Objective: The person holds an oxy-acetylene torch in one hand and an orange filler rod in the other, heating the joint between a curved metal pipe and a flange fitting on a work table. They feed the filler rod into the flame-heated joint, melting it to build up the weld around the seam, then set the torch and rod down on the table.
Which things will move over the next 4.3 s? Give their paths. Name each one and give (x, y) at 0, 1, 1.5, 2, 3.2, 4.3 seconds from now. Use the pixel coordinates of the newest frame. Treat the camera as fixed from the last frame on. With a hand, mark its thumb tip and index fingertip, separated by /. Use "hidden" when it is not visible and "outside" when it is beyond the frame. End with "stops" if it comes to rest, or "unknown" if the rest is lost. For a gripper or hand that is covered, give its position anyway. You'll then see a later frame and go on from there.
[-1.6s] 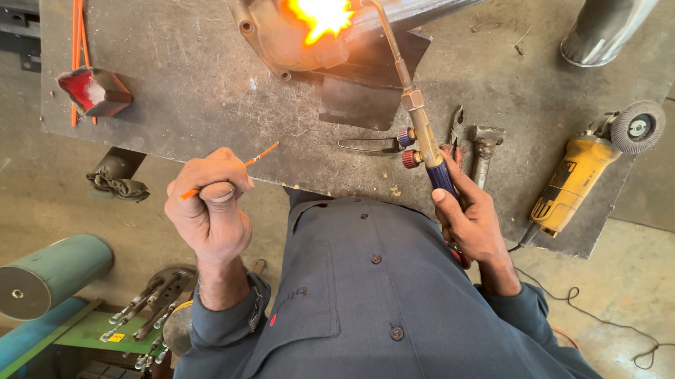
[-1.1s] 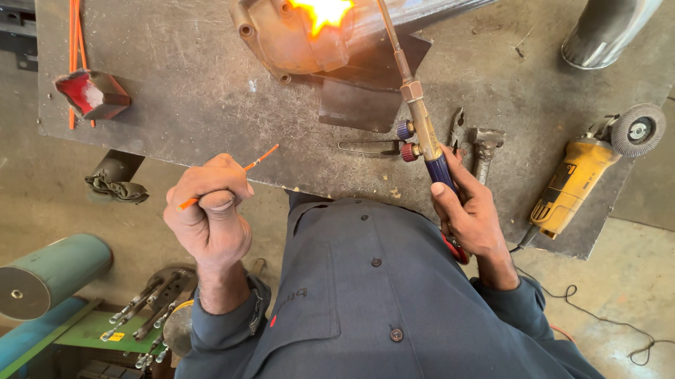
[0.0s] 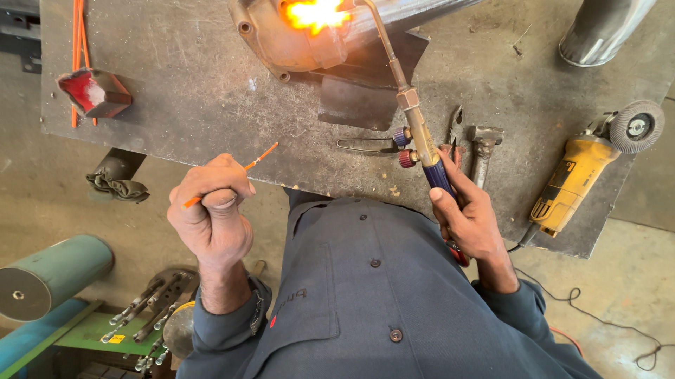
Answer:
orange filler rod: (244, 169) (243, 164) (243, 167) (227, 166) (168, 151) (217, 166)
left hand: (223, 198)/(240, 185) (226, 189)/(245, 177) (226, 195)/(245, 181) (217, 165)/(226, 167) (116, 183)/(95, 202) (187, 192)/(152, 218)

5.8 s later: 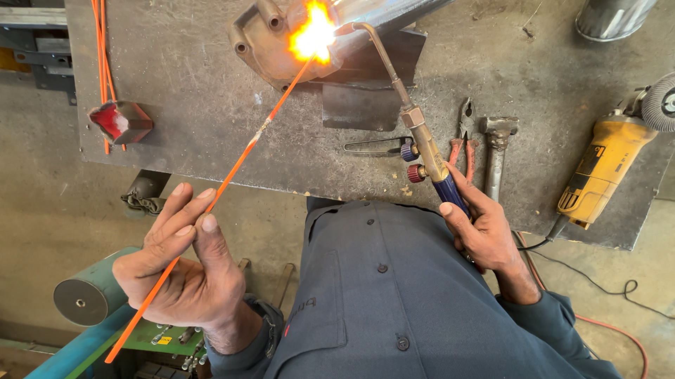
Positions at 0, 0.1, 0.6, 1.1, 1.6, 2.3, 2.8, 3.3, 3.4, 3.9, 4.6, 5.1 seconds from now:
orange filler rod: (220, 193) (219, 193) (220, 193) (222, 191) (223, 189) (227, 184) (230, 178) (233, 176) (233, 176) (236, 175) (241, 170) (246, 164)
left hand: (204, 211)/(176, 232) (203, 211)/(177, 232) (204, 211)/(177, 232) (206, 207)/(179, 229) (208, 205)/(183, 228) (212, 201)/(187, 221) (218, 194)/(193, 213) (221, 191)/(196, 210) (221, 191)/(197, 209) (225, 190)/(201, 206) (230, 186)/(208, 204) (238, 180)/(216, 198)

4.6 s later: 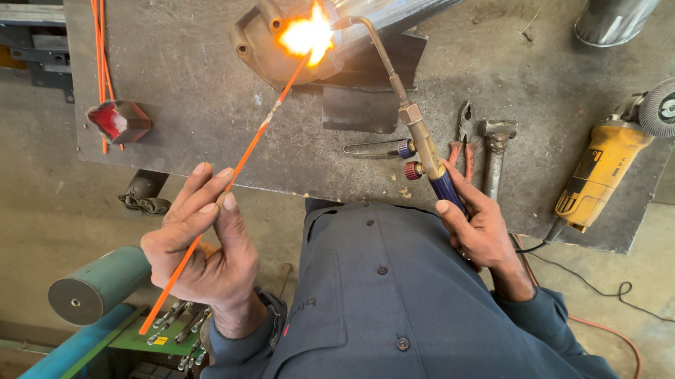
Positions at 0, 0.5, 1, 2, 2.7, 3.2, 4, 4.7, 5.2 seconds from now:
orange filler rod: (235, 176) (240, 170) (243, 169) (248, 166) (248, 164) (252, 164) (256, 160) stops
left hand: (224, 192)/(201, 211) (233, 186)/(209, 205) (235, 182)/(211, 200) (244, 179)/(220, 195) (243, 176)/(222, 191) (247, 176)/(226, 192) (250, 171)/(230, 186) stops

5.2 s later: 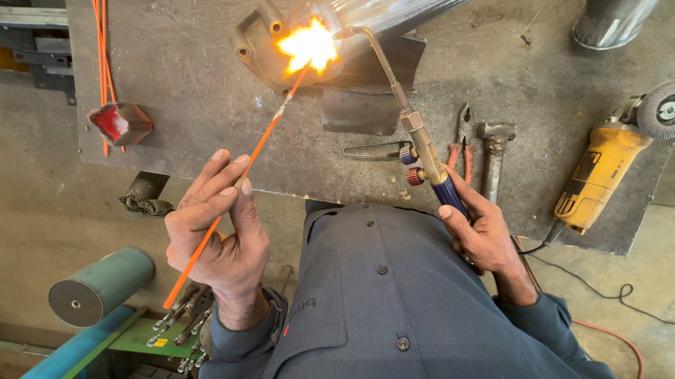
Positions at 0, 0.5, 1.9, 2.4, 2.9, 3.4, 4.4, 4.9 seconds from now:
left hand: (243, 177)/(222, 193) (244, 177)/(223, 193) (244, 181)/(225, 195) (249, 180)/(229, 194) (250, 180)/(230, 194) (252, 178)/(233, 192) (249, 172)/(231, 186) (252, 171)/(234, 184)

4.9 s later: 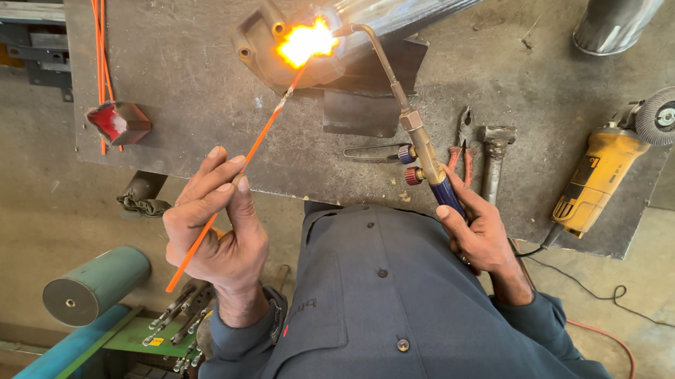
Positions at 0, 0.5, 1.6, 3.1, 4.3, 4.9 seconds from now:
oxy-acetylene torch: (423, 144) (422, 144) (422, 144) (424, 120) (467, 111) (449, 138)
orange filler rod: (245, 164) (247, 161) (246, 159) (307, 149) (273, 186) (194, 173)
left hand: (240, 175)/(220, 191) (243, 171)/(222, 187) (243, 169)/(223, 183) (279, 122)/(282, 114) (262, 207)/(273, 189) (176, 201)/(150, 214)
right hand: (440, 211)/(444, 171) (439, 211)/(443, 170) (440, 210)/(443, 169) (435, 188)/(435, 158) (481, 190)/(485, 137) (467, 209)/(472, 156)

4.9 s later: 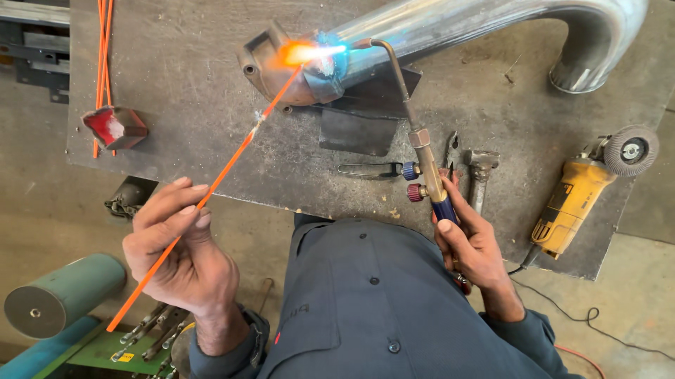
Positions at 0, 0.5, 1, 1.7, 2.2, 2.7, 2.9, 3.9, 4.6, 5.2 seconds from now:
oxy-acetylene torch: (427, 163) (418, 166) (416, 165) (419, 160) (415, 162) (415, 164) (415, 164) (414, 156) stops
orange filler rod: (218, 182) (239, 173) (243, 169) (240, 164) (245, 164) (245, 165) (244, 165) (235, 158) (246, 157) (248, 156)
left hand: (202, 205)/(181, 215) (228, 188)/(207, 198) (233, 184)/(214, 191) (232, 178)/(213, 187) (236, 177)/(217, 184) (236, 178)/(219, 185) (237, 178)/(218, 185) (225, 171)/(206, 183) (237, 174)/(218, 181) (240, 172)/(222, 179)
right hand: (441, 224)/(446, 179) (434, 226)/(436, 185) (433, 224)/(434, 184) (434, 220)/(437, 179) (432, 221)/(433, 181) (433, 223)/(434, 184) (432, 223)/(433, 183) (429, 216)/(432, 175) stops

